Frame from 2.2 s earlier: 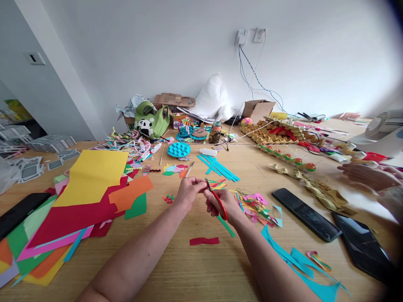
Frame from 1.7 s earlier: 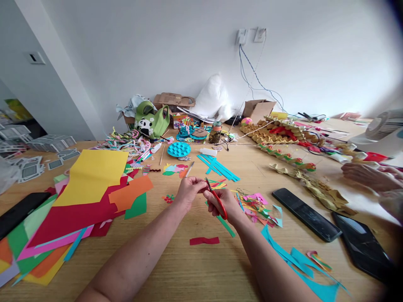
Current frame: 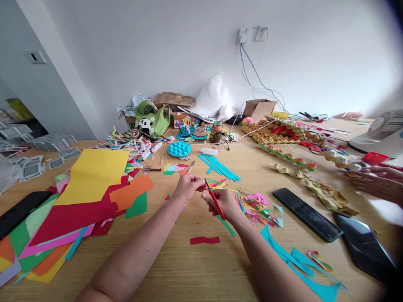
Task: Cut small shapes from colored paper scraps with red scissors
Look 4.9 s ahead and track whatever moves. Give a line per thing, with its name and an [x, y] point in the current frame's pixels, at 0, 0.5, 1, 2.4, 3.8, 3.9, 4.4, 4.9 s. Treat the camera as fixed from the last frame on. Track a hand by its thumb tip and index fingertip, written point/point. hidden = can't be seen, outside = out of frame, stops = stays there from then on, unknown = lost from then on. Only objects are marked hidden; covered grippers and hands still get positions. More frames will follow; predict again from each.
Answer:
red scissors: [214, 198] [216, 197] [216, 197] [226, 189] stops
left hand: [207, 181]/[205, 183] [208, 182]/[207, 184] [206, 183]/[207, 186] [212, 185]/[211, 189] [214, 187]/[211, 189] [211, 186]/[210, 188] [208, 187]/[210, 191] [211, 188]/[211, 188]
right hand: [199, 196]/[211, 206] [200, 194]/[210, 206] [201, 194]/[209, 206] [210, 186]/[215, 187] [210, 187]/[214, 187] [209, 187]/[215, 187] [207, 189]/[214, 188] [210, 186]/[216, 188]

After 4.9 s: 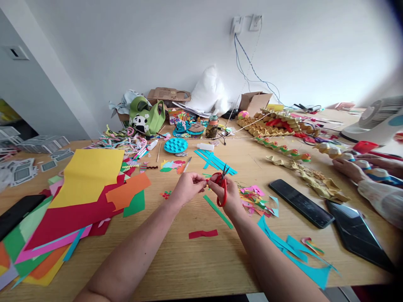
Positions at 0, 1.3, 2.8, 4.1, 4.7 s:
red scissors: [222, 182] [223, 182] [211, 191] stops
right hand: [206, 181]/[213, 183] [207, 179]/[211, 182] [198, 187]/[203, 197] stops

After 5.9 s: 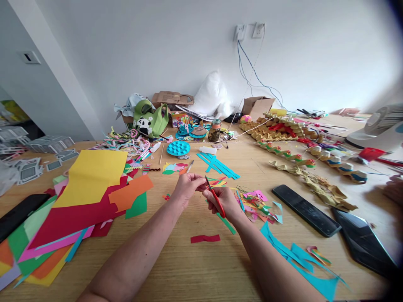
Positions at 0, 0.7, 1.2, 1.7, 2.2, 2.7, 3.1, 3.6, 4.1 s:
red scissors: [214, 195] [214, 196] [227, 187] [228, 186] [227, 186] [220, 192] [198, 214] [223, 284] [249, 278]
wavy red paper strip: [205, 238] [205, 238] [205, 238] [205, 238] [205, 238] [205, 238] [205, 238] [213, 249] [241, 248]
tiny paper scrap: [206, 180] [205, 180] [201, 180] [167, 200] [163, 198] hidden hidden hidden hidden
left hand: [207, 180]/[206, 181] [206, 180]/[205, 180] [201, 178]/[200, 179] [166, 201]/[166, 204] [161, 200]/[163, 203] [161, 195]/[164, 196] [163, 192]/[165, 189] [150, 185]/[154, 182] [154, 185]/[157, 182]
right hand: [200, 193]/[209, 203] [200, 194]/[210, 204] [215, 179]/[217, 192] [218, 178]/[219, 191] [217, 179]/[218, 192] [206, 187]/[209, 193] [195, 217]/[195, 213] [223, 278]/[216, 277] [242, 272]/[242, 264]

